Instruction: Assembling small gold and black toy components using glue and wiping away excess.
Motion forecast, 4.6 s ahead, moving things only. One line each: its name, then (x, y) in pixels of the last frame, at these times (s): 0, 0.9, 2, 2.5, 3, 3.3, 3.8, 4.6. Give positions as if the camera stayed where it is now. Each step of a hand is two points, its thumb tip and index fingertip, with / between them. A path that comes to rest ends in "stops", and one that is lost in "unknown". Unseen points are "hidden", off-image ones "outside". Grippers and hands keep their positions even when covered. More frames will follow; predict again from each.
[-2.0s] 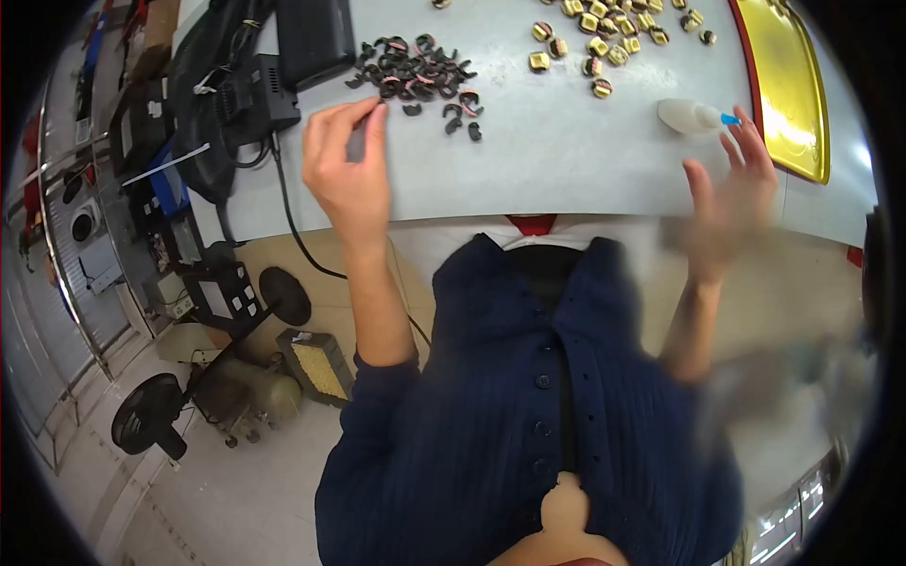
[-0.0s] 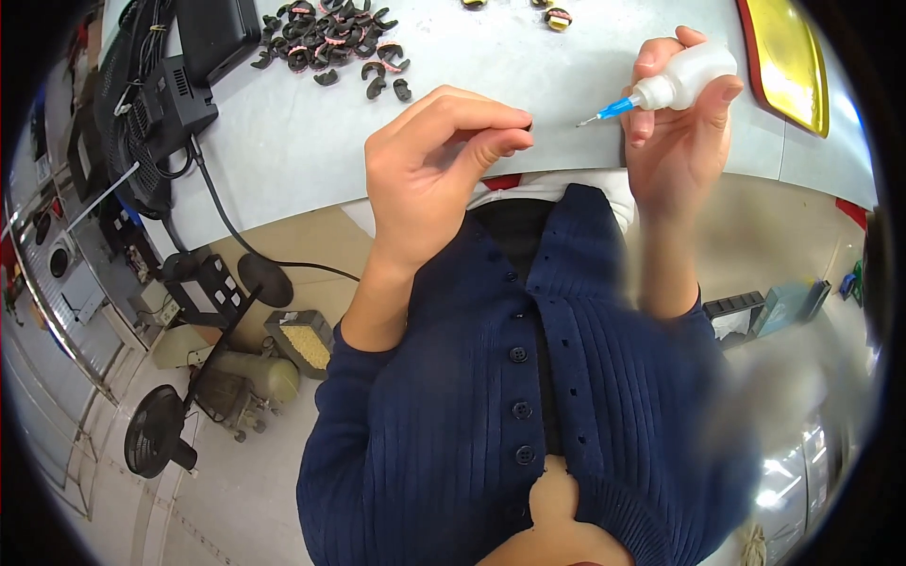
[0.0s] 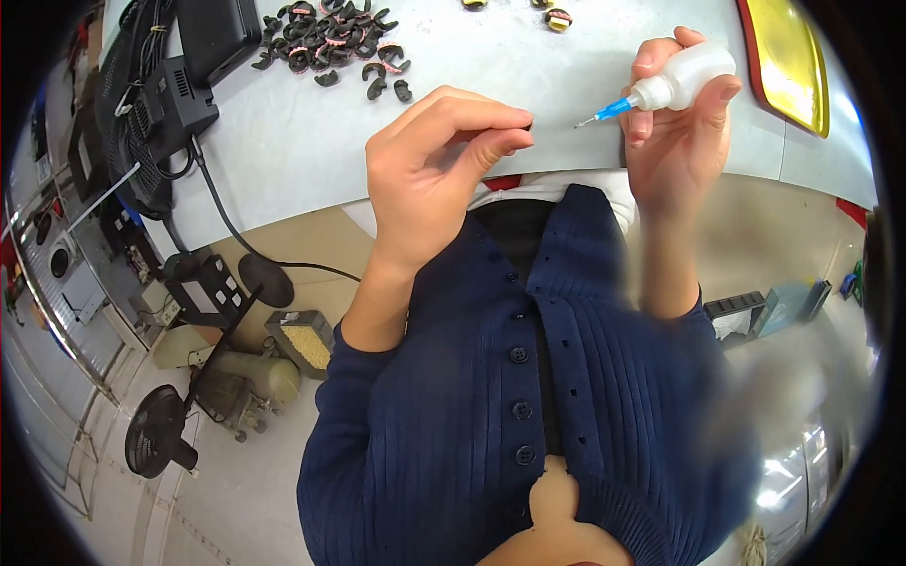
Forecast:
glue bottle with blue nozzle: (682, 79) (668, 77) (662, 92) (664, 92) (671, 94) (667, 93) (674, 92) (674, 37)
black curved toy piece: (528, 127) (508, 127) (523, 145) (522, 147) (524, 146) (524, 148) (521, 145) (464, 134)
left hand: (521, 136)/(517, 117) (522, 137)/(526, 100) (522, 151)/(532, 114) (520, 152)/(531, 117) (529, 159)/(527, 114) (529, 161)/(527, 114) (529, 161)/(523, 114) (485, 172)/(475, 106)
right hand: (747, 97)/(670, 29) (724, 80)/(665, 29) (701, 107)/(656, 67) (698, 104)/(656, 69) (707, 107)/(662, 70) (702, 101)/(660, 69) (710, 106)/(664, 66) (656, 68)/(688, 27)

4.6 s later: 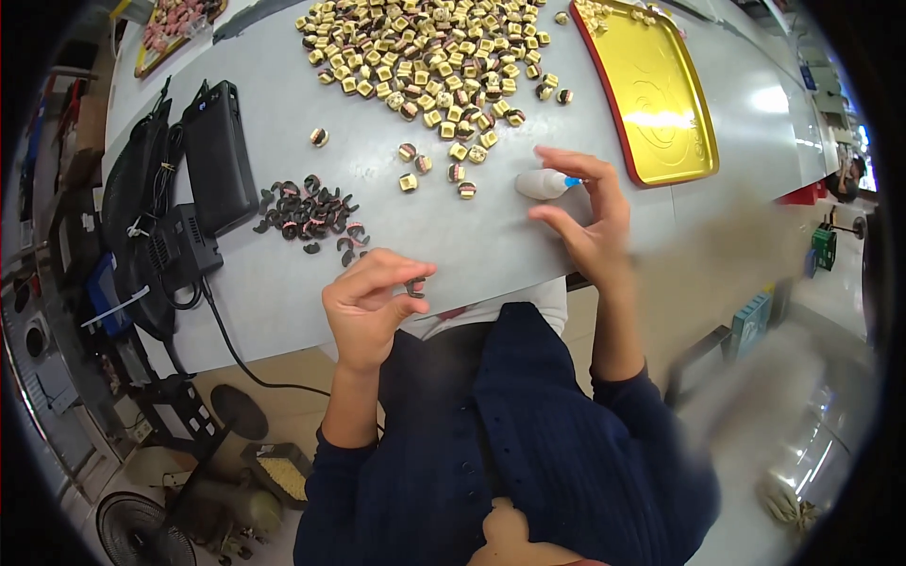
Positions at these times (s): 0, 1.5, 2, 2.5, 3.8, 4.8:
black curved toy piece: (413, 287) (448, 284) (444, 291) (445, 306) hidden hidden
gold toy head piece: hidden hidden (462, 286) (456, 303) (456, 303) (443, 278)
left hand: (430, 312)/(419, 265) (465, 303)/(442, 272) (463, 309)/(442, 276) (467, 318)/(454, 283) (463, 305)/(450, 281) (442, 277)/(444, 256)
right hand: (547, 199)/(567, 158) (669, 177)/(693, 153) (469, 291)/(470, 275) (466, 302)/(464, 272) (466, 301)/(460, 284) outside/(651, 0)

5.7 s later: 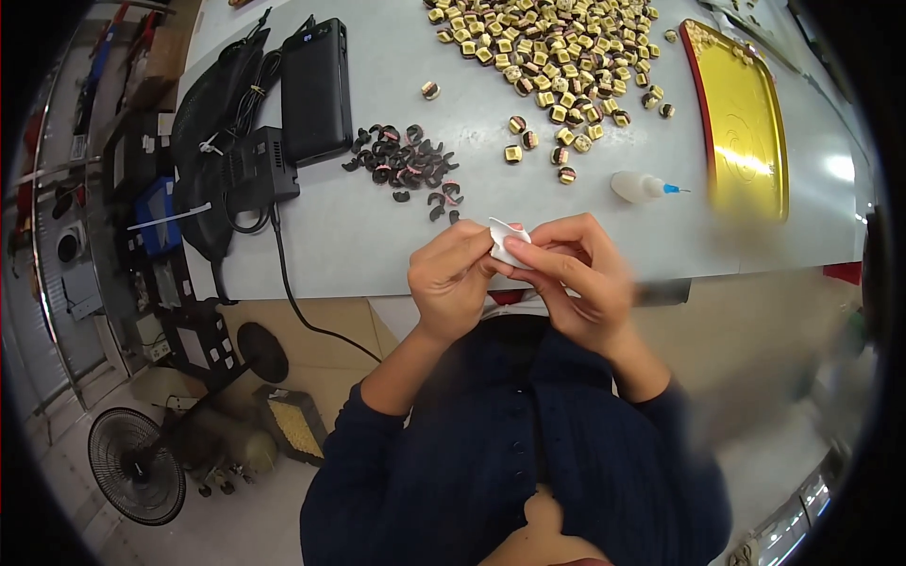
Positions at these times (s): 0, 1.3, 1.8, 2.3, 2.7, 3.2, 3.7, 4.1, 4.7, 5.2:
glue bottle with blue nozzle: (638, 187) (638, 187) (638, 187) (638, 187) (638, 187) (621, 186) (627, 183) (664, 196) (687, 209) (669, 230)
white wiping tissue: (508, 243) (687, 198) stops
bunch of gold-and-black toy heads: (538, 150) (538, 150) (559, 157) (572, 83) (553, 83) hidden hidden hidden hidden hidden
left hand: (500, 247)/(506, 227) (515, 224)/(515, 186) (586, 176)/(539, 88) (598, 91)/(542, 11) (486, 112)/(466, 58) (439, 148)/(435, 142) (447, 143)/(446, 123) (511, 220)/(513, 209) (558, 238)/(571, 219) (556, 255)/(564, 201)
right hand: (521, 270)/(510, 244) (700, 220)/(711, 196) (654, 234)/(694, 196) unknown

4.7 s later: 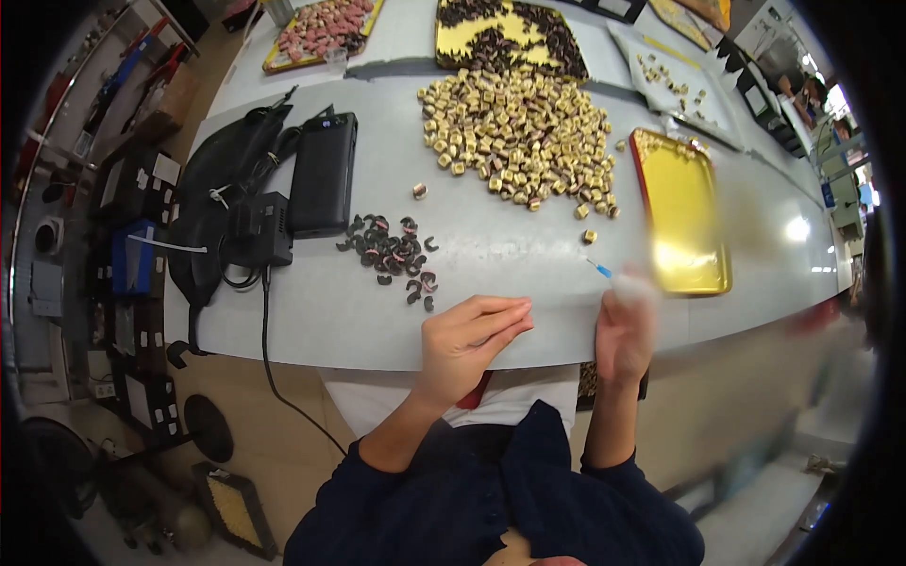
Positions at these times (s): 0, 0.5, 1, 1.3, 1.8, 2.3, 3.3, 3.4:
glue bottle with blue nozzle: (631, 289) (615, 302) (604, 304) (603, 303) (607, 302) (603, 303) (573, 281) (573, 281)
left hand: (518, 322)/(529, 302) (516, 338)/(524, 289) (515, 345)/(523, 295) (519, 348)/(523, 298) (519, 351)/(521, 300) (522, 352)/(518, 280) (512, 338)/(500, 274) (512, 337)/(500, 273)
right hand: (651, 297)/(638, 275) (644, 309)/(615, 285) (626, 309)/(605, 292) (623, 310)/(603, 295) (631, 310)/(610, 297) (627, 311)/(609, 297) (619, 290)/(633, 275) (641, 271)/(652, 259)

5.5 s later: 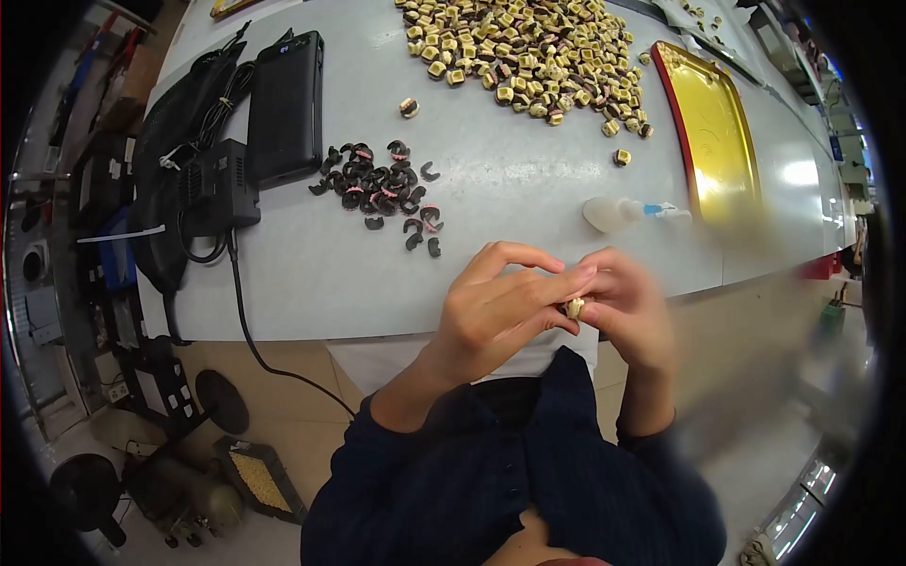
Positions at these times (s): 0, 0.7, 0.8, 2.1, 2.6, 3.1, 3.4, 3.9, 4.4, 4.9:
glue bottle with blue nozzle: (613, 215) (613, 215) (613, 215) (660, 257) (657, 253) (653, 254) (653, 254) (655, 254) (676, 242) (638, 177)
black curved toy piece: (563, 307) hidden hidden (564, 191) stops
gold toy head piece: (575, 307) hidden hidden (563, 195) stops
black curved toy piece: (413, 242) hidden hidden (547, 289) (563, 313) (565, 314) (564, 315) (565, 317) (556, 304) (546, 289)
left hand: (564, 315)/(581, 270) (419, 256)/(412, 233) (414, 255)/(406, 239) (561, 306)/(556, 265) (571, 336)/(566, 288) (572, 341)/(567, 290) (571, 341)/(566, 290) (571, 344)/(567, 290) (569, 323)/(564, 276) (550, 306)/(556, 268)
right hand: (581, 315)/(575, 270) (682, 212)/(679, 188) (656, 190)/(654, 156) (700, 275)/(673, 218) (703, 263)/(659, 220) (698, 265)/(653, 231) (697, 263)/(654, 230) (699, 261)/(658, 232) (712, 243)/(682, 225) (634, 194)/(656, 165)

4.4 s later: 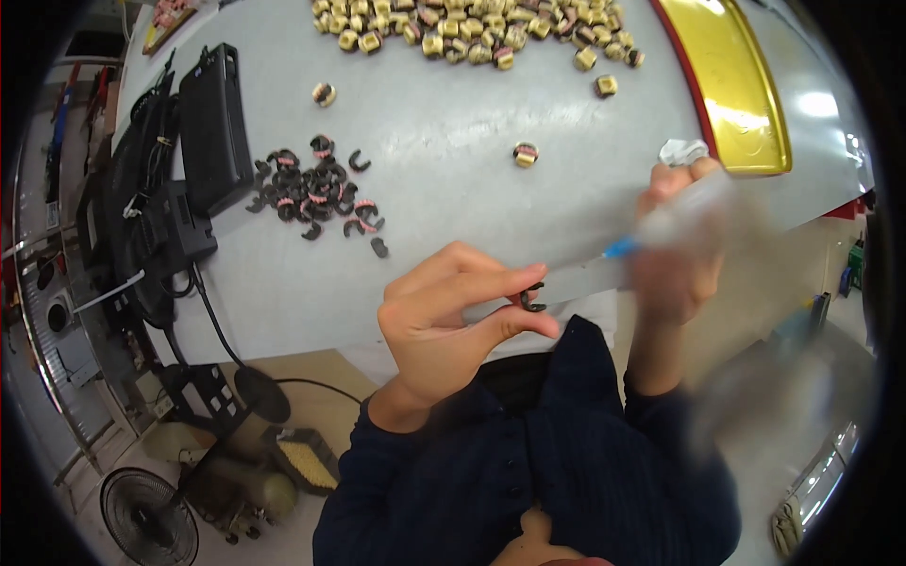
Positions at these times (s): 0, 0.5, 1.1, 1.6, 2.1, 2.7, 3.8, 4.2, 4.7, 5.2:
glue bottle with blue nozzle: (682, 216) (626, 123) (627, 123) (627, 123) (627, 123) (627, 123) (627, 123) (625, 120) (669, 193) (658, 225)
black curved toy piece: (531, 299) (522, 273) (507, 269) (498, 277) (533, 278) (546, 296) (580, 92) stops
gold toy head piece: hidden hidden hidden (747, 161) (580, 273) (560, 297) (588, 93) stops
black curved toy piece: (379, 248) (379, 248) (379, 248) (379, 248) (379, 248) (379, 248) (461, 279) (494, 291) (501, 293) (509, 296)
left hand: (550, 321)/(534, 267) (527, 299)/(524, 257) (523, 288)/(519, 255) (512, 291)/(512, 262) (539, 304)/(539, 269) (548, 320)/(549, 285) (387, 275)/(382, 251) (505, 299)/(510, 263) (523, 310)/(509, 261) (525, 314)/(513, 271)
right hand: (734, 212)/(693, 182) (627, 144)/(651, 104) outside (781, 176)/(766, 128) (590, 288)/(581, 263) (561, 316)/(551, 278) (634, 211)/(702, 182) (616, 155)/(655, 101) (678, 194)/(659, 146) (723, 225)/(654, 167)

